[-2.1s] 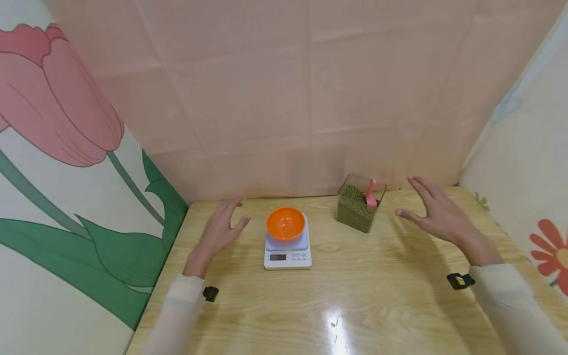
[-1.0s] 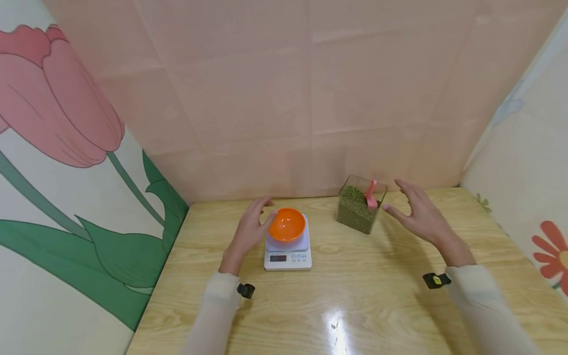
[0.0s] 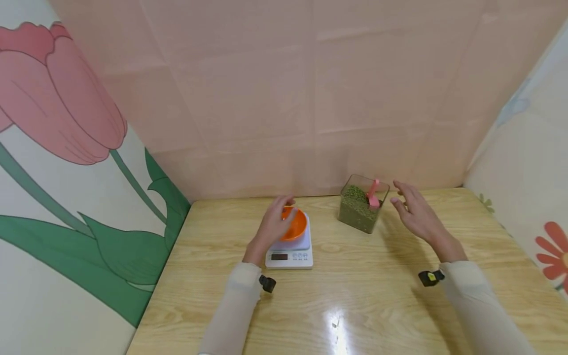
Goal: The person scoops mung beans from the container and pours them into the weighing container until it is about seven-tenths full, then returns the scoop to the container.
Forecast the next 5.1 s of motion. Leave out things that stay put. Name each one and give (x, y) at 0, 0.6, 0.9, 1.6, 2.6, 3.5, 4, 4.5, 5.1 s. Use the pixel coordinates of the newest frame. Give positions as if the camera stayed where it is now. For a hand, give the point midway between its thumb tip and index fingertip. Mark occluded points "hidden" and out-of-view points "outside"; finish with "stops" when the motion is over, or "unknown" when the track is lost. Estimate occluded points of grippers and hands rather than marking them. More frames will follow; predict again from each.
clear square container of mung beans: (363, 204) (363, 204) (363, 204) (363, 204) (363, 204) (362, 205) (362, 207) (361, 211) (358, 217)
left hand: (306, 203) (324, 201) (331, 201) (342, 201) (354, 198) (355, 201) (357, 200) (357, 206) (356, 211)
right hand: (405, 189) (403, 187) (402, 187) (400, 189) (398, 190) (395, 195) (387, 204) (386, 207) (383, 212)

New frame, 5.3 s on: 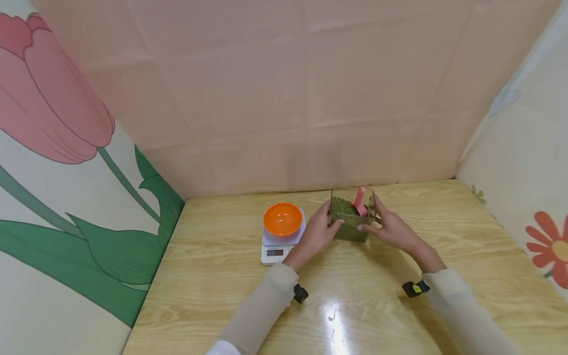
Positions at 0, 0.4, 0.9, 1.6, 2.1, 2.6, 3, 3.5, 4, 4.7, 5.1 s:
clear square container of mung beans: (351, 215) (347, 220) (342, 223) (339, 225) stops
left hand: (350, 208) (345, 214) (341, 220) (337, 223) (335, 224) (334, 224) (329, 224) (320, 220) (308, 217) (296, 216) (291, 216)
right hand: (377, 208) (373, 211) (368, 214) (363, 217) (363, 217) (363, 217) (365, 216) (366, 212) (366, 210) (358, 204) (353, 205)

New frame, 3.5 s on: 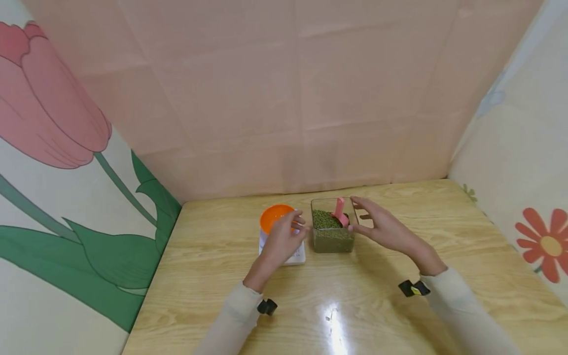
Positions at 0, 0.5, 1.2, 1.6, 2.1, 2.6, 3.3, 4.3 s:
left hand: (316, 220) (303, 218) (292, 217) (287, 218) (280, 221) (278, 228) (282, 244) (279, 256)
right hand: (361, 211) (360, 209) (352, 204) (347, 205) (342, 207) (343, 212) (350, 216) (349, 212)

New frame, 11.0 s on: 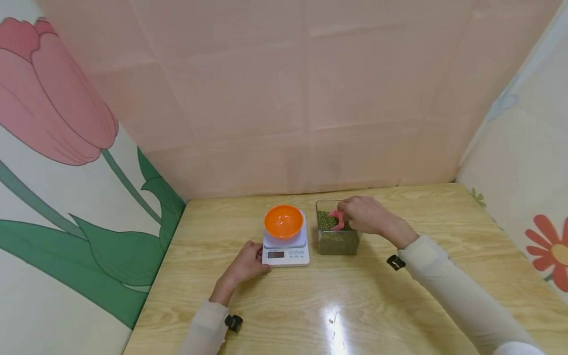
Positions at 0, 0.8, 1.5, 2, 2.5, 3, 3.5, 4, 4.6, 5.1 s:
pink plastic scoop: (339, 218) (338, 218) (340, 216) (340, 216) (340, 216) (339, 212) (341, 210) (343, 208) (342, 205) (333, 203)
right hand: (358, 217) (356, 217) (358, 215) (358, 214) (359, 214) (360, 209) (365, 207) (367, 205) (368, 203) (357, 201)

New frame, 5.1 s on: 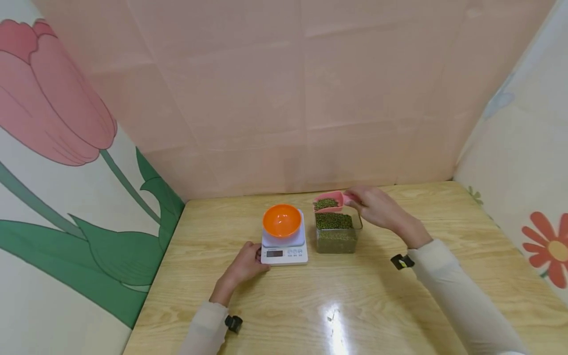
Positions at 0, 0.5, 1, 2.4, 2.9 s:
pink plastic scoop: (331, 202) (317, 202) (309, 202) (301, 207) (301, 208)
right hand: (355, 200) (339, 200) (330, 198) (324, 204) (323, 205)

